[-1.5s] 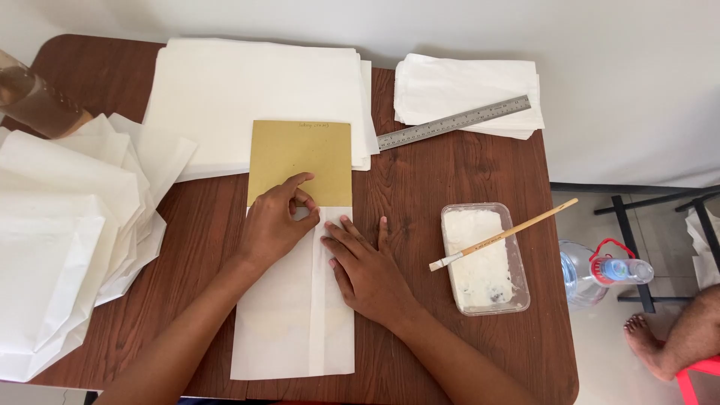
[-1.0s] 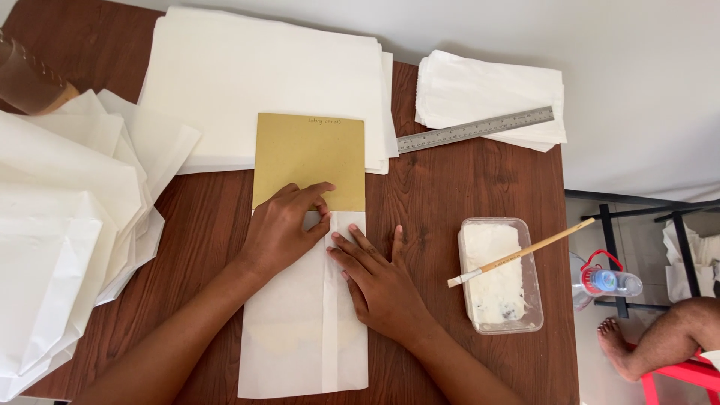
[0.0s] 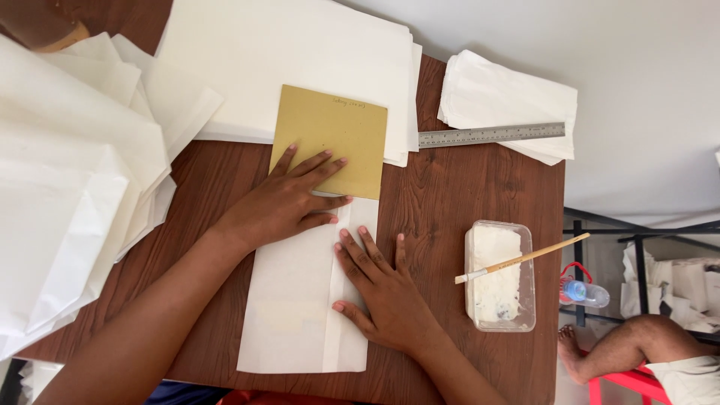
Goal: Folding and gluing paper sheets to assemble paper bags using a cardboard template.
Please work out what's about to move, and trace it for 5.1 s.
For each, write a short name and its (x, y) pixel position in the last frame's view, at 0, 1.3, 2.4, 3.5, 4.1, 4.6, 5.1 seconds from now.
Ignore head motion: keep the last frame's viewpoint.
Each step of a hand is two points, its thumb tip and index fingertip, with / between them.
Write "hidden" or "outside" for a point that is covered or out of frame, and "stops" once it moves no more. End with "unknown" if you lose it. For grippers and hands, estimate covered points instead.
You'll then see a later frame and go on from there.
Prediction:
white paper bag: (308, 286) (315, 286) (315, 286) (315, 277) (306, 305) (309, 309) (312, 297)
tan cardboard template: (330, 142) (330, 142) (330, 142) (330, 142) (327, 171) (327, 177) (331, 167)
left hand: (335, 218)/(349, 202) (341, 214)/(344, 195) (333, 219)/(326, 203) (254, 330)/(297, 315) (265, 341)/(305, 298) (303, 354)/(304, 333) (314, 294)/(306, 294)
right hand: (334, 303)/(335, 247) outside/(347, 371) (401, 374)/(383, 365) (394, 354)/(379, 353) (348, 368)/(343, 333) (343, 334)/(340, 336) (331, 294)/(330, 298)

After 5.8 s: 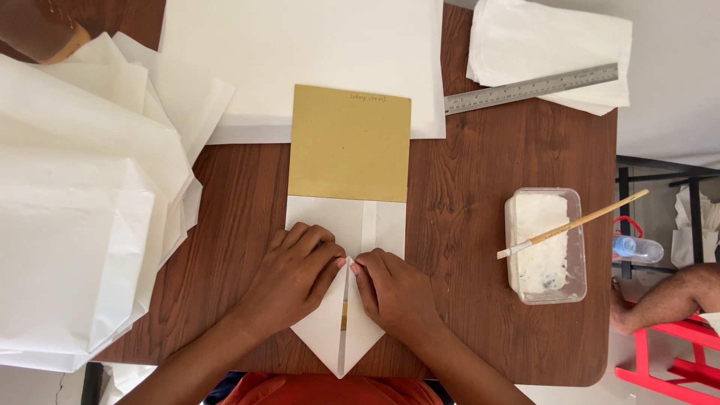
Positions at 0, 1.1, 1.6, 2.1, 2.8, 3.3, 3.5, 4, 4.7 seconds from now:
wooden glue brush: (574, 224) (574, 224) (574, 224) (574, 224) (574, 224) (674, 239) outside (706, 282) (658, 243)
left hand: (340, 260)/(339, 262) (331, 279)/(341, 260) (328, 284)/(351, 250) (326, 283)/(355, 254) (323, 295)/(353, 259) (317, 278)/(334, 240) (289, 243)/(316, 229) (281, 242)/(298, 228) (324, 281)/(352, 257)
right hand: (358, 267)/(361, 267) (360, 260)/(360, 260) (320, 370)/(313, 309) outside/(310, 383) (608, 228)/(576, 233) (714, 230)/(672, 233) (703, 265)/(671, 256) (679, 262)/(654, 259) (692, 240)/(674, 235)

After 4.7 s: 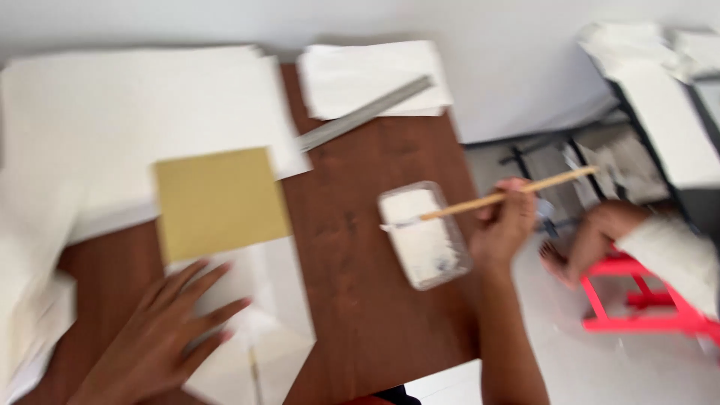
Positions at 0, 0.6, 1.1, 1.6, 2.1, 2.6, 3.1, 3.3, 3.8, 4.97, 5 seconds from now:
wooden glue brush: (491, 199) (323, 355) (457, 228) (461, 218) (449, 216) stops
left hand: (225, 337)/(247, 303) (230, 368)/(245, 303) (236, 357)/(228, 329) (223, 342)/(216, 349) (224, 344)/(216, 352) (219, 341)/(209, 350) (214, 342)/(211, 350) (211, 348)/(212, 351) (211, 351)/(214, 355) (230, 359)/(208, 359) (231, 359)/(208, 357)
right hand: (515, 188)/(504, 189) (345, 374)/(346, 357) (489, 214)/(470, 225) (489, 207)/(476, 236) (481, 198)/(479, 234) (301, 314)/(308, 307) (267, 332)/(275, 322) (276, 328)/(275, 323) (274, 331)/(270, 320) (252, 365)/(253, 365) (249, 364)/(253, 364)

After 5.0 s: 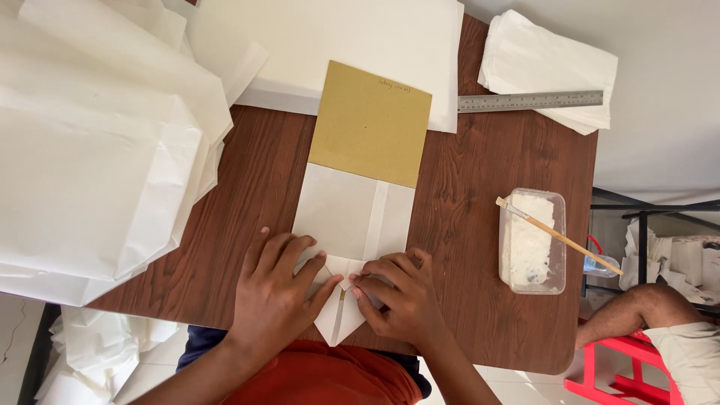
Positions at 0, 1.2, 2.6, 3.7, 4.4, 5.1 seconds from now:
white paper bag: (351, 247) (351, 251) (358, 265) (394, 219) (378, 210) (368, 200)
tan cardboard template: (370, 124) (370, 124) (372, 129) (388, 94) (377, 89) (377, 89)
wooden glue brush: (558, 236) (558, 236) (558, 236) (558, 236) (638, 268) (657, 304)
left hand: (339, 272)/(320, 260) (323, 276)/(321, 260) (326, 240)/(323, 214) (380, 225)/(386, 197) (378, 211)/(370, 202) (360, 201)/(356, 199)
right hand: (355, 283)/(355, 285) (339, 350)/(343, 293) (379, 322)/(381, 301) (622, 294)/(586, 291) (690, 281)/(667, 281) (705, 332)/(664, 319)

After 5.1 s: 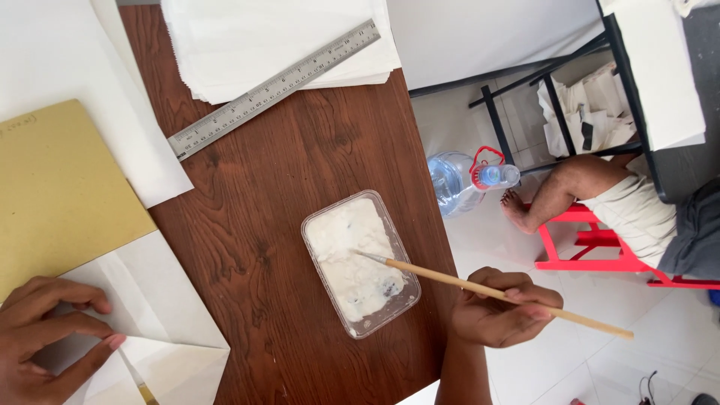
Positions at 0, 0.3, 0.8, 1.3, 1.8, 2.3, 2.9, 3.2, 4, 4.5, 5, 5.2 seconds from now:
white paper bag: (124, 332) (122, 354) (130, 363) (143, 342) (137, 345) (122, 353) (115, 359) stops
wooden glue brush: (493, 292) (496, 285) (469, 287) outside outside outside outside outside (249, 383) (249, 371) (219, 374) (238, 365)
left hand: (122, 333)/(112, 336) (119, 333)/(113, 330) (121, 334)/(109, 339) (129, 316)/(124, 316) (128, 312)/(118, 318) (117, 321)/(110, 332) (110, 325)/(100, 336) (110, 326)/(105, 337) stops
right hand: (545, 312)/(513, 295) (551, 303)/(523, 280) (530, 275)/(516, 271) (314, 390)/(300, 361) outside/(260, 377) (267, 353)/(277, 381) (268, 388)/(281, 382) outside/(266, 384) (310, 368)/(310, 344) (312, 356)/(305, 333) (288, 359)/(280, 329) (292, 345)/(291, 331)

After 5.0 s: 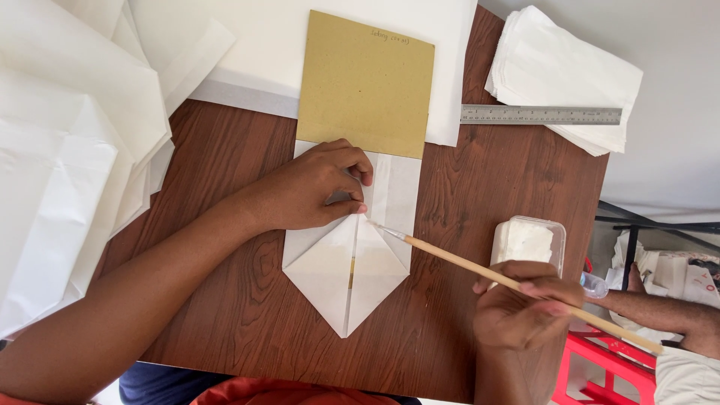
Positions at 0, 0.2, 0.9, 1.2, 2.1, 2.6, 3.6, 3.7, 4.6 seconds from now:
wooden glue brush: (515, 285) (520, 288) (518, 275) (549, 296) (522, 280) (500, 288) (523, 290) (568, 281) (540, 238)
left hand: (366, 208)/(359, 213) (365, 209)/(357, 212) (368, 209)/(359, 211) (366, 209)/(357, 210) (358, 206)/(354, 209) (369, 208)/(358, 211) (365, 205)/(358, 210) (365, 206)/(356, 211) (311, 249)/(299, 238)
right hand: (560, 306)/(529, 284) (557, 299)/(522, 291) (560, 290)/(521, 276) (586, 308)/(547, 294) (566, 298)/(527, 281) (535, 302)/(507, 286) (562, 306)/(530, 289) (625, 294)/(574, 284) (575, 228)/(558, 247)

